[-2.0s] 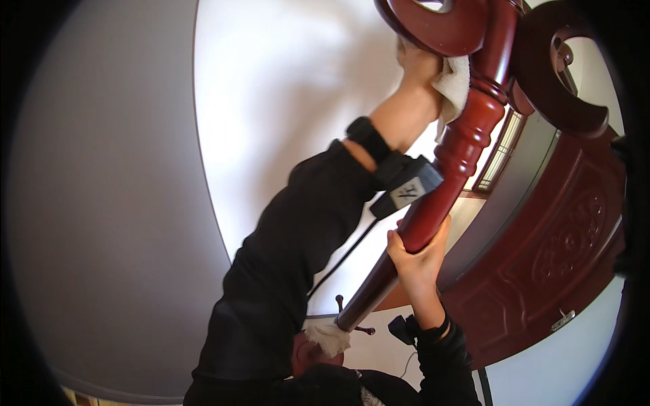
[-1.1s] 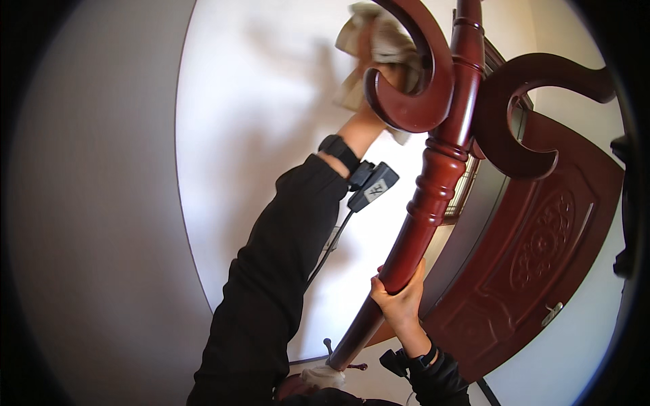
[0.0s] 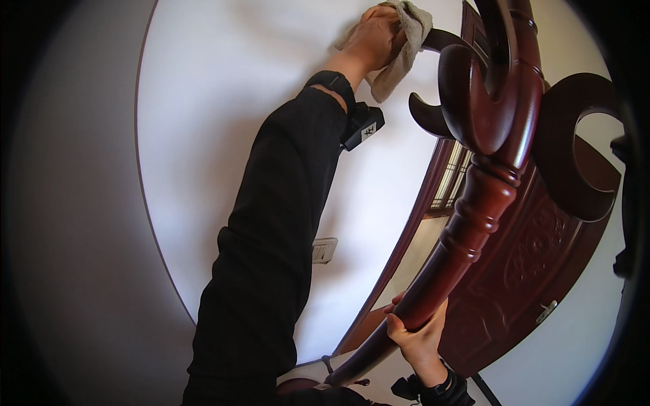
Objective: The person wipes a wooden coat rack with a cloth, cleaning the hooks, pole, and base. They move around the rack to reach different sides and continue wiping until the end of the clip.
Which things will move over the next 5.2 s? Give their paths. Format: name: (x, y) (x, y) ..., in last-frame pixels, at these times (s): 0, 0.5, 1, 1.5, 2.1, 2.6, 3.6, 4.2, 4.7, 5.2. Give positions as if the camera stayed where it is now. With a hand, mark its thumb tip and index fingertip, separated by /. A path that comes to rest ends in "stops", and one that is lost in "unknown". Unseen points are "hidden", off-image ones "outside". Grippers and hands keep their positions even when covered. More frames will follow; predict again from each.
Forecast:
beige cleaning cloth: (406, 43) (398, 37) (380, 30) (391, 37) (404, 45) (399, 145) (361, 113) (340, 291) (431, 369) (528, 231)
left hand: (404, 30)/(407, 29) (402, 1)/(401, 7) (396, 12)/(397, 12) (404, 21)/(403, 15) (432, 79)/(433, 58) (407, 119)/(415, 98) (379, 87)/(368, 76) (322, 303)/(330, 269) (434, 377)/(465, 335) (442, 284)/(410, 216)
right hand: (387, 316)/(422, 286) (379, 325)/(415, 295) (376, 326)/(406, 298) (375, 323)/(411, 292) (371, 319)/(406, 284) (364, 308)/(395, 277) (381, 306)/(411, 277) (376, 307)/(403, 263) (431, 369)/(402, 336) (540, 228)/(522, 203)

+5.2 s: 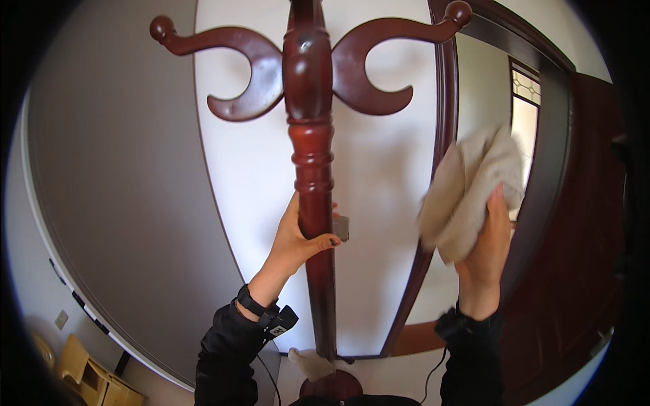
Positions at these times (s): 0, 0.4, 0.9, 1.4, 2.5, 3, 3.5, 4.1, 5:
beige cleaning cloth: (467, 193) (337, 47) outside outside outside outside (336, 8) (338, 25) (373, 29)
left hand: (342, 239)/(315, 182) (330, 227)/(315, 199) (338, 224)/(323, 196) (345, 221)/(326, 195) (355, 223)/(329, 192) (354, 222)/(330, 192) stops
right hand: (477, 184)/(460, 160) (334, 70)/(349, 21) (309, 8)/outside outside outside outside/(350, 6) outside (304, 34)/(301, 25) (351, 24)/(344, 20)

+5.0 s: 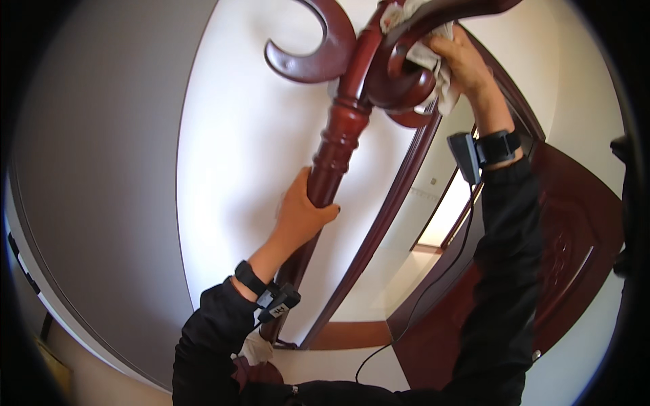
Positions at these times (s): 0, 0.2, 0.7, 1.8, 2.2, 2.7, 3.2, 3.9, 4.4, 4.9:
beige cleaning cloth: (427, 53) (436, 48) (503, 35) (478, 10) (440, 56) (417, 60) (367, 158) (417, 121) (333, 139) (322, 119)
left hand: (335, 207)/(317, 175) (335, 208)/(317, 176) (332, 205)/(315, 175) (332, 204)/(315, 175) (329, 204)/(310, 171) (326, 204)/(313, 176) (324, 204)/(313, 171) (320, 206)/(311, 174) (323, 206)/(297, 167) (316, 208)/(294, 180)
right hand: (414, 40)/(405, 32) (460, 4)/outside unknown

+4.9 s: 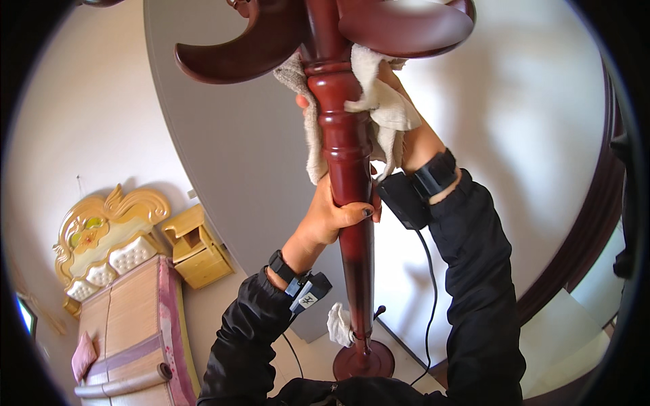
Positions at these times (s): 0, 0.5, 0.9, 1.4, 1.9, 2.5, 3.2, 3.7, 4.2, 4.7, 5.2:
beige cleaning cloth: (374, 101) (345, 127) (341, 138) (342, 126) (414, 228) (330, 289) (341, 112) (316, 117) (306, 120) (334, 145) (340, 147)
left hand: (371, 211)/(370, 175) (370, 210)/(373, 185) (377, 208)/(377, 186) (386, 199)/(381, 170) (374, 220)/(353, 165) (266, 252)/(296, 232) (343, 97)/(313, 79) (287, 90)/(298, 73) (276, 83)/(301, 73) (296, 115)/(325, 103) (346, 137)/(328, 121)
right hand: (369, 83)/(344, 70) (323, 77)/(316, 59) (311, 77)/(313, 65) (313, 87)/(364, 45) (413, 189)/(412, 175) (372, 256)/(377, 176) (356, 203)/(356, 210) (356, 202)/(353, 210) (356, 202)/(351, 205) (357, 201)/(348, 195) (360, 198)/(349, 197)

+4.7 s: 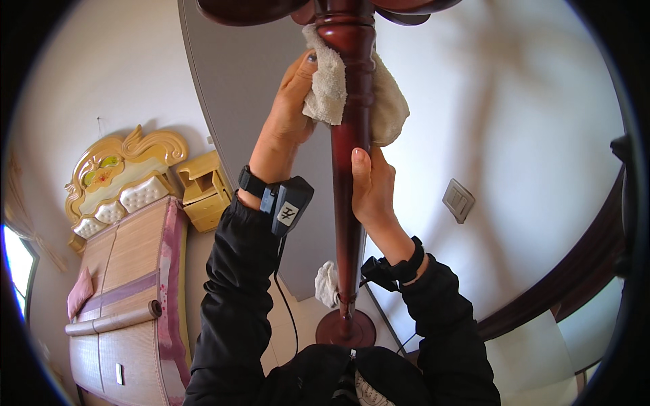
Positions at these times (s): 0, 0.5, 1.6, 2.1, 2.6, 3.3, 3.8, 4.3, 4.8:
beige cleaning cloth: (340, 89) (346, 93) (382, 117) (374, 194) (422, 141) (366, 119) (329, 182) (354, 232) (355, 273)
left hand: (305, 56)/(338, 51) (352, 83)/(339, 68) (337, 89)/(344, 73) (339, 164)/(354, 156) (339, 190)/(348, 177) (372, 211)/(361, 187) (298, 229)/(311, 202) (291, 221)/(307, 179) (360, 247)/(350, 201)
right hand: (356, 148)/(352, 145) (360, 147)/(353, 147) (357, 150)/(347, 148) (368, 209)/(370, 186) (455, 134)/(422, 117) (379, 91)/(362, 93) (359, 165)/(340, 149) (331, 255)/(340, 220) (334, 285)/(347, 264)

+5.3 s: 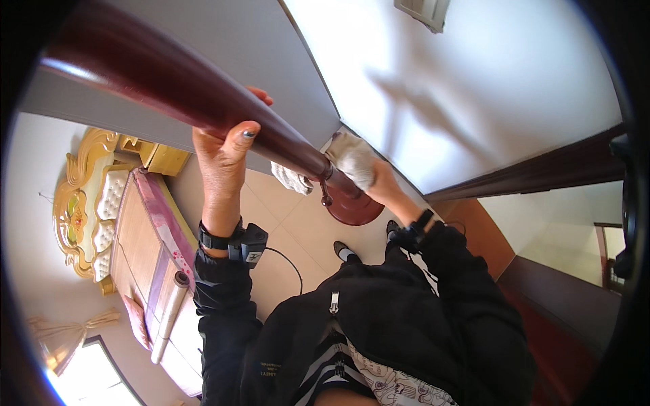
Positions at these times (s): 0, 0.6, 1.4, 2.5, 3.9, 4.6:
beige cleaning cloth: (351, 157) (327, 147) (353, 148) (336, 205) (299, 151) (315, 131)
white cloth: (290, 178) (290, 178) (290, 178) (283, 213) (259, 275) (236, 282)
left hand: (258, 127)/(244, 93) (259, 122)/(248, 96) (249, 164)/(230, 118) (276, 216)/(279, 204) (254, 282)/(253, 271) (230, 287)/(229, 279)
right hand: (349, 176)/(350, 160) (326, 155)/(319, 149) (355, 123)/(350, 128) (324, 177)/(325, 179) (309, 151)/(307, 139) (317, 126)/(324, 121)

